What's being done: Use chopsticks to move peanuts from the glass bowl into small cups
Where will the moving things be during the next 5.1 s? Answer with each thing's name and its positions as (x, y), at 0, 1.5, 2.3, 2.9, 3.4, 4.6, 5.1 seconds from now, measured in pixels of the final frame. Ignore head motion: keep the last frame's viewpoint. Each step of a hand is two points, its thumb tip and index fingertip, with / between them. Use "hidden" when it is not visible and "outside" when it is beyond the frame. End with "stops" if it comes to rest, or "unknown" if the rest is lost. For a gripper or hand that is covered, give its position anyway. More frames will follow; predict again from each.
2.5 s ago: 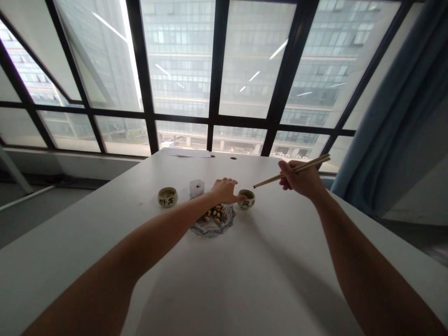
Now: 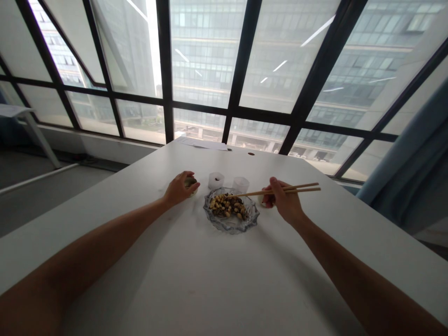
pair of wooden chopsticks: (279, 191) (302, 191) (298, 183) (282, 190) (275, 195) (280, 188) (279, 189)
small translucent plastic cup: (240, 186) (243, 182) (249, 183) (244, 186) stops
left hand: (198, 183)/(194, 176) (245, 187)/(241, 170) (249, 189)/(253, 167) (217, 176)/(215, 170) (196, 183)/(191, 175) (199, 194)/(194, 179) (198, 192)/(193, 178)
right hand: (271, 177)/(267, 190) (292, 179)/(288, 191) (295, 169)/(286, 182) (269, 178)/(267, 194) (260, 187)/(266, 200) (278, 171)/(272, 186) (276, 172)/(271, 189)

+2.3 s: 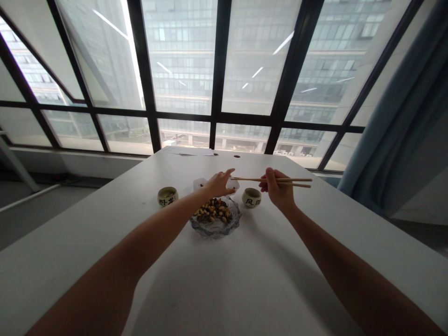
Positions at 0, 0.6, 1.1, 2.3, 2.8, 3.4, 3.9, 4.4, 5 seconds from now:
pair of wooden chopsticks: (272, 181) (257, 190) (251, 194) (256, 188) (255, 189) (258, 192) (261, 184) (230, 181) (245, 198)
left hand: (233, 192)/(235, 170) (200, 183)/(198, 177) (180, 191)/(175, 184) (184, 202)/(178, 187) (183, 200)/(177, 187) (185, 195)/(178, 183) (206, 188)/(203, 171) (206, 190)/(209, 173) (196, 190)/(193, 182)
right hand: (267, 168)/(262, 181) (243, 180)/(245, 195) (236, 189)/(245, 201) (251, 172)/(250, 187) (250, 173)/(250, 189) (244, 183)/(246, 197) (259, 169)/(255, 184) (219, 175)/(224, 185) (235, 184)/(240, 202)

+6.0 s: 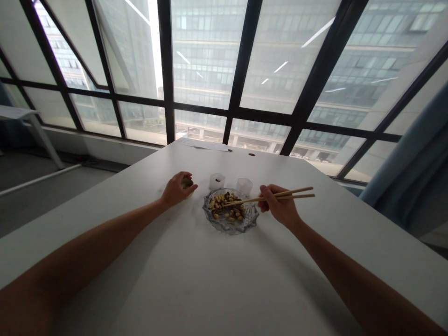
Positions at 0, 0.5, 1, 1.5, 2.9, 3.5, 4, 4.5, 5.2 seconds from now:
pair of wooden chopsticks: (268, 198) (265, 204) (260, 209) (256, 208) (261, 198) (260, 198) (266, 198) (300, 184) (321, 183)
left hand: (196, 186)/(191, 177) (196, 185)/(191, 178) (196, 186)/(191, 178) (195, 185)/(192, 178) (196, 198)/(193, 180) (190, 190)/(186, 180) (220, 183)/(216, 168) (223, 180)/(216, 166) (251, 192)/(250, 172)
right hand: (261, 185)/(260, 199) (259, 192)/(256, 208) (252, 197)/(250, 211) (249, 195)/(247, 209) (268, 184)/(263, 196) (267, 184)/(262, 197) (275, 183)/(266, 196) (309, 171)/(294, 183) (326, 167)/(316, 181)

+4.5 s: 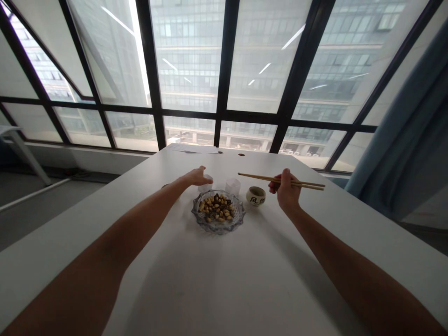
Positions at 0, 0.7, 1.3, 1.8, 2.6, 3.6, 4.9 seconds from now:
pair of wooden chopsticks: (281, 180) (300, 177) (298, 183) (306, 178) (258, 196) (269, 180) (244, 175)
left hand: (213, 182)/(206, 169) (240, 192)/(238, 173) (256, 207)/(258, 188) (255, 202)/(255, 184) (177, 184)/(174, 181) (179, 194)/(172, 185) (210, 186)/(211, 169)
right hand: (287, 168)/(276, 180) (303, 162)/(297, 176) (298, 167)/(295, 182) (312, 161)/(298, 179) (243, 192)/(252, 203) (266, 166)/(262, 182) (235, 165)/(234, 176)

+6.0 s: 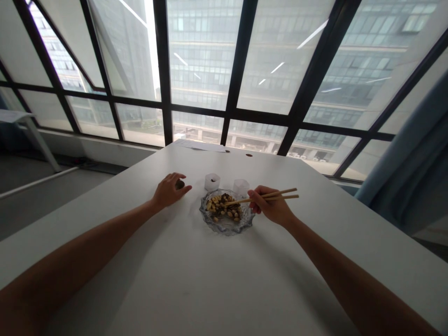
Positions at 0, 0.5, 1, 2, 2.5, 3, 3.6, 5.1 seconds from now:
pair of wooden chopsticks: (262, 198) (261, 198) (259, 199) (263, 200) (267, 190) (289, 179) (335, 175) (268, 195)
left hand: (190, 186)/(185, 180) (187, 186)/(179, 178) (189, 190)/(180, 179) (189, 190)/(180, 179) (191, 196)/(185, 181) (189, 189)/(184, 181) (270, 210)/(265, 189) (188, 181)/(185, 179)
right hand: (247, 191)/(252, 204) (250, 189)/(254, 201) (247, 193)/(251, 204) (247, 195)/(252, 206) (264, 175)/(264, 188) (287, 164)/(284, 178) (320, 160)/(319, 177) (258, 184)/(260, 197)

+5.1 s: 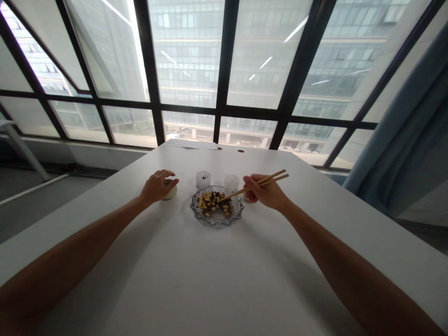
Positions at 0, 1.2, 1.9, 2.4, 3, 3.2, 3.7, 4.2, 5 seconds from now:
pair of wooden chopsticks: (253, 187) (255, 184) (251, 181) (207, 174) (248, 187) (246, 187) (245, 190) (255, 181) (261, 177)
left hand: (178, 180)/(175, 177) (178, 185)/(174, 179) (181, 191)/(177, 180) (182, 191)/(176, 177) (180, 188)/(175, 179) (179, 188)/(175, 179) (179, 188)/(175, 179) (174, 184)/(173, 173) (207, 181)/(208, 163)
right hand: (242, 177)/(246, 189) (246, 171)/(246, 185) (246, 167)/(244, 181) (199, 162)/(200, 175) (237, 176)/(238, 190) (237, 176)/(238, 189) (233, 181)/(235, 191) (256, 164)/(256, 179) (262, 159)/(260, 175)

